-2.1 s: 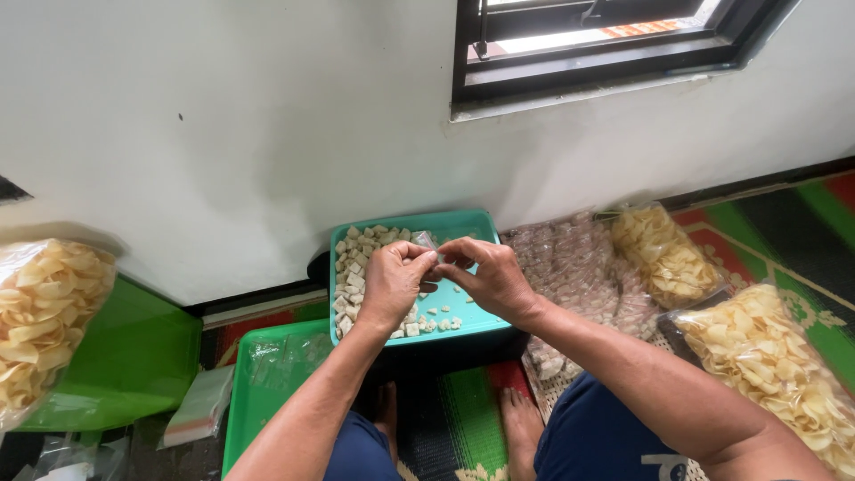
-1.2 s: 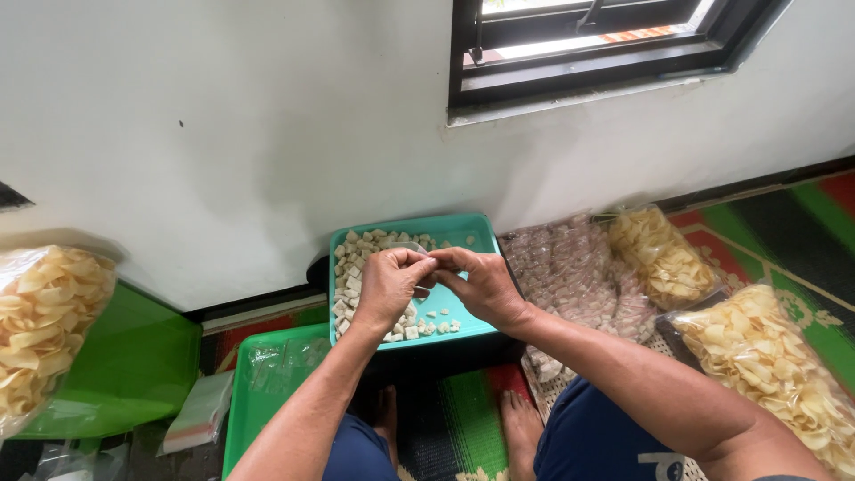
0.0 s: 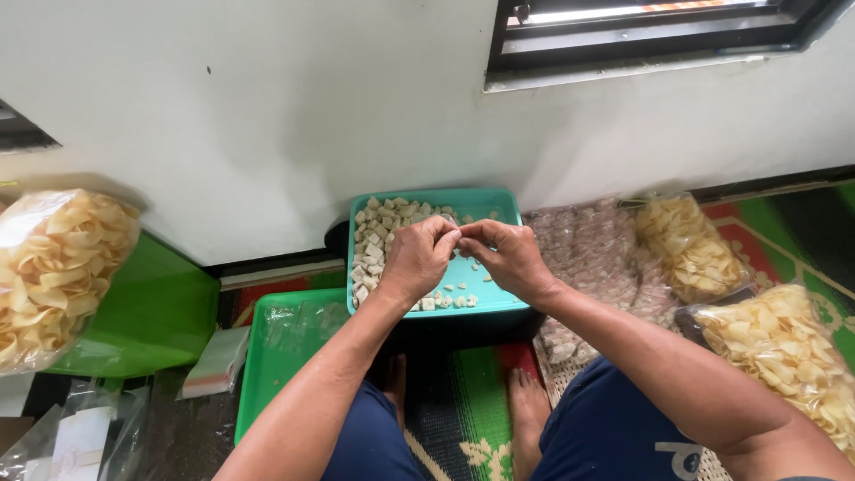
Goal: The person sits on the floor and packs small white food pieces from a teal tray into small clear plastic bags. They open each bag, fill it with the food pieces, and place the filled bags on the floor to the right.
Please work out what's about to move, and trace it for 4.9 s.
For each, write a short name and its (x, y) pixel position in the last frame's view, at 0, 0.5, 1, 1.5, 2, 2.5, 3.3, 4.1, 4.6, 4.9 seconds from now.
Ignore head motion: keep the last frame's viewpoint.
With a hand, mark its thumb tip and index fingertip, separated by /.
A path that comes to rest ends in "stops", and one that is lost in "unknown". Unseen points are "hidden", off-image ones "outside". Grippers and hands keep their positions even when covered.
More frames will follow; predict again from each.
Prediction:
small clear zip bag: (452, 230) (451, 225) (458, 230) (457, 235) (465, 243) (459, 260) (464, 244) (452, 233) (453, 235) (463, 245)
left hand: (459, 230)/(462, 238) (455, 230)/(460, 237) (460, 236)/(459, 235) (458, 232)/(460, 235) (470, 249)/(456, 244) (466, 248)/(467, 252) (465, 244)/(462, 243) (472, 230)/(451, 228) (448, 237)/(456, 215) (447, 241)/(449, 250)
right hand: (461, 240)/(456, 232) (462, 238)/(454, 233) (463, 237)/(458, 236) (461, 240)/(457, 240) (469, 242)/(464, 248) (469, 238)/(465, 242) (462, 253)/(458, 230) (471, 238)/(468, 221) (466, 247)/(457, 222) (473, 241)/(465, 225)

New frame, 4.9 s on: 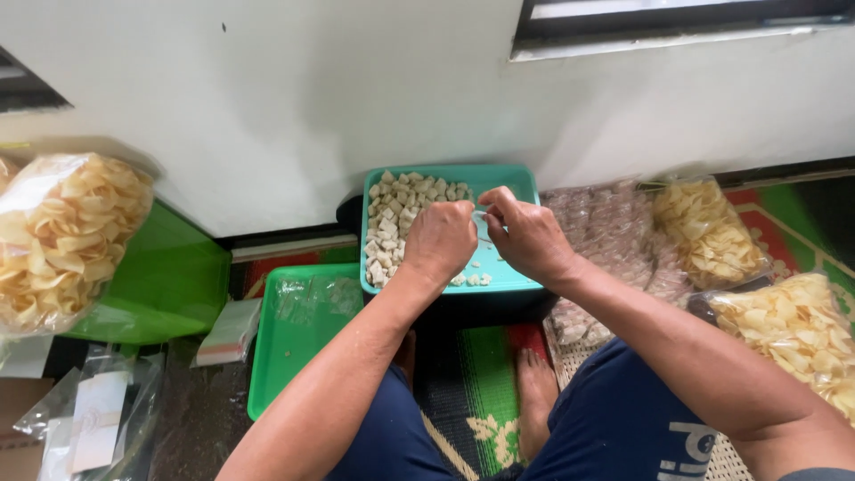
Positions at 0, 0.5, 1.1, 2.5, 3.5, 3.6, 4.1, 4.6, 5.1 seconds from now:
small clear zip bag: (480, 222) (464, 221) (463, 230) (443, 237) (426, 223) (423, 224) (424, 226) (439, 232) (446, 232)
left hand: (463, 217)/(465, 226) (456, 205)/(457, 209) (460, 216)/(454, 224) (429, 227)/(432, 227) (401, 213)/(401, 218) (397, 218)/(396, 222) (404, 219)/(404, 223) (423, 217)/(422, 224) (432, 219)/(431, 226)
right hand: (490, 218)/(482, 201) (470, 244)/(474, 240) (470, 237)/(472, 239) outside (453, 213)/(461, 195) (445, 214)/(454, 202) (450, 273)/(445, 249) (474, 265)/(467, 252) (478, 259)/(467, 250)

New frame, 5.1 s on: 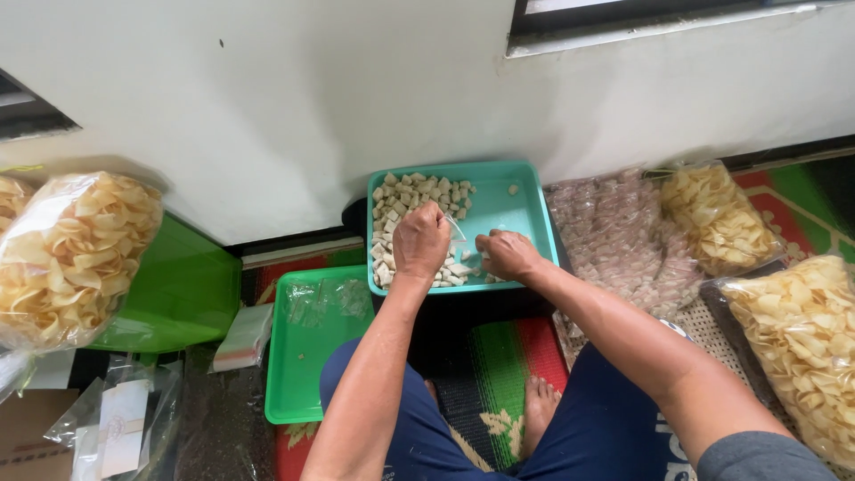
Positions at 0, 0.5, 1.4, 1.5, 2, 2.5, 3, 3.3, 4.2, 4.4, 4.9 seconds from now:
small clear zip bag: (453, 232) (458, 229) (461, 231) (463, 232) (466, 234) (457, 227) (457, 229) (460, 236) stops
left hand: (439, 221)/(438, 227) (442, 221)/(443, 227) (454, 221)/(452, 226) (455, 220)/(454, 225) (452, 221)/(452, 223) (441, 217)/(440, 221) (441, 220)/(441, 223) (441, 224)/(445, 228) (452, 224)/(455, 231) (457, 222)/(459, 232) (452, 217)/(455, 221)
right hand: (487, 257)/(475, 249) (470, 229)/(470, 210) (462, 231)/(459, 218) (467, 229)/(465, 216) (473, 250)/(468, 241) (468, 281)/(494, 262) (477, 271)/(473, 264) (491, 236)/(487, 224) (471, 219)/(464, 211) (466, 219)/(461, 213) (483, 229)/(464, 229)

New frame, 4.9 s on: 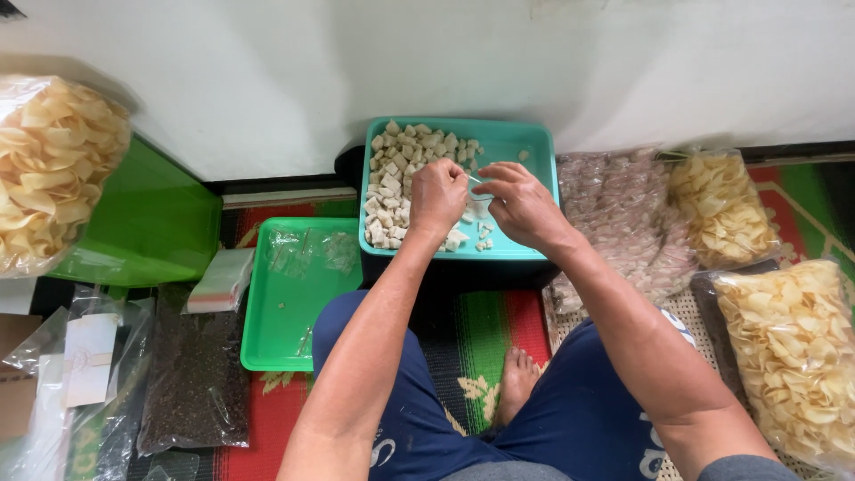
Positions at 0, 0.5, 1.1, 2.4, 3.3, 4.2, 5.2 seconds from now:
right hand: (497, 195)/(475, 192) (472, 240)/(488, 217) (473, 242)/(481, 233) (448, 238)/(452, 233) (490, 188)/(490, 170) (493, 186)/(490, 173) (497, 187)/(488, 182)

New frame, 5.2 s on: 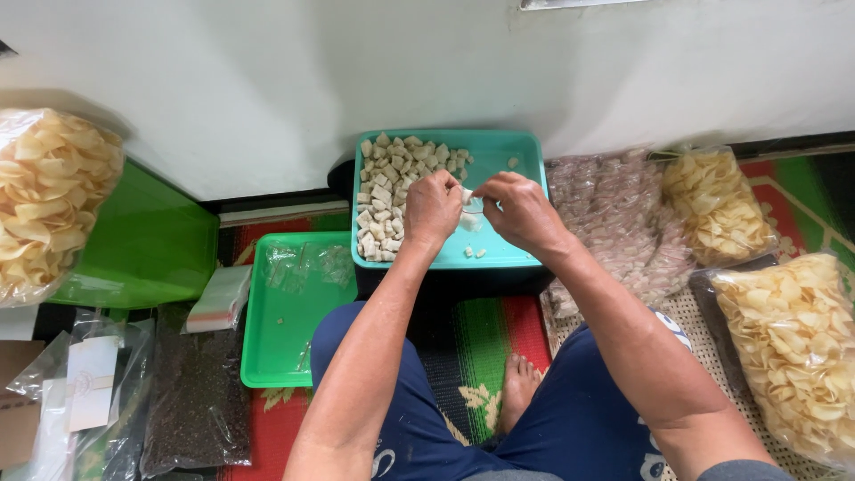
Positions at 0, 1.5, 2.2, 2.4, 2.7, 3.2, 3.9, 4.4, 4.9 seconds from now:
small clear zip bag: (470, 212) (468, 178) (475, 173) (467, 175) (465, 184) (461, 204) (474, 255) (641, 285) (705, 326)
left hand: (458, 189)/(458, 194) (482, 195)/(470, 184) (462, 172)/(462, 178) (474, 192)/(463, 189) (472, 203)/(460, 190) (481, 221)/(477, 206) (470, 218)/(467, 215) (418, 276)/(415, 253) unknown
right hand: (485, 198)/(476, 194) (481, 176)/(488, 172) (490, 166)/(499, 166) (487, 177)/(494, 169) (480, 175)/(488, 147) (477, 192)/(480, 181) (480, 244)/(482, 236) (647, 285)/(641, 287) (708, 325)/(701, 325)

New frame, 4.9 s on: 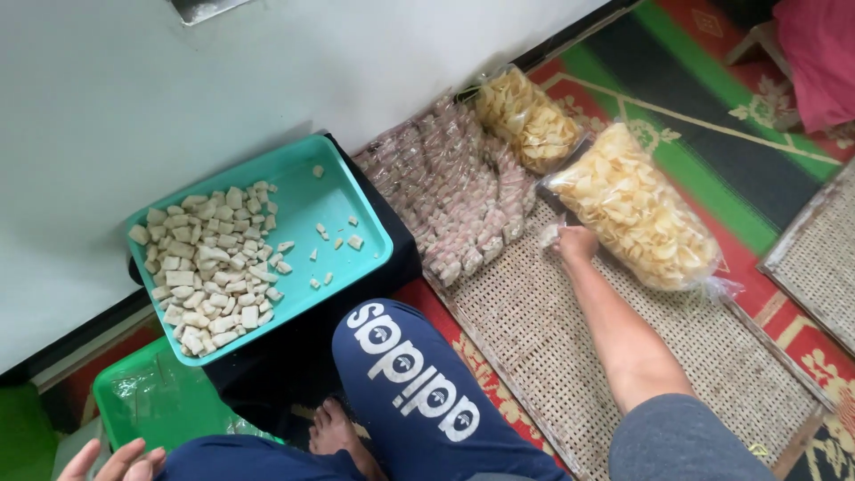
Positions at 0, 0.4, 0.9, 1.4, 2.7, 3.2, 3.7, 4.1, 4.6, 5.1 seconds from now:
small clear zip bag: (550, 237) (531, 206) (526, 203) (530, 214) (530, 214) hidden hidden hidden hidden hidden
small clear empty bag: (197, 363) (197, 363) (197, 363) (197, 363) (197, 363) (197, 363) (197, 363) (197, 363) (200, 356) (215, 403)
right hand: (558, 230)/(553, 233) (539, 210)/(531, 207) (528, 220)/(526, 197) (542, 266)/(550, 234) (523, 231)/(521, 220) (428, 253)/(413, 243) (405, 313)/(403, 292) (415, 305)/(413, 284) (410, 298)/(404, 277) (405, 294)/(403, 274)

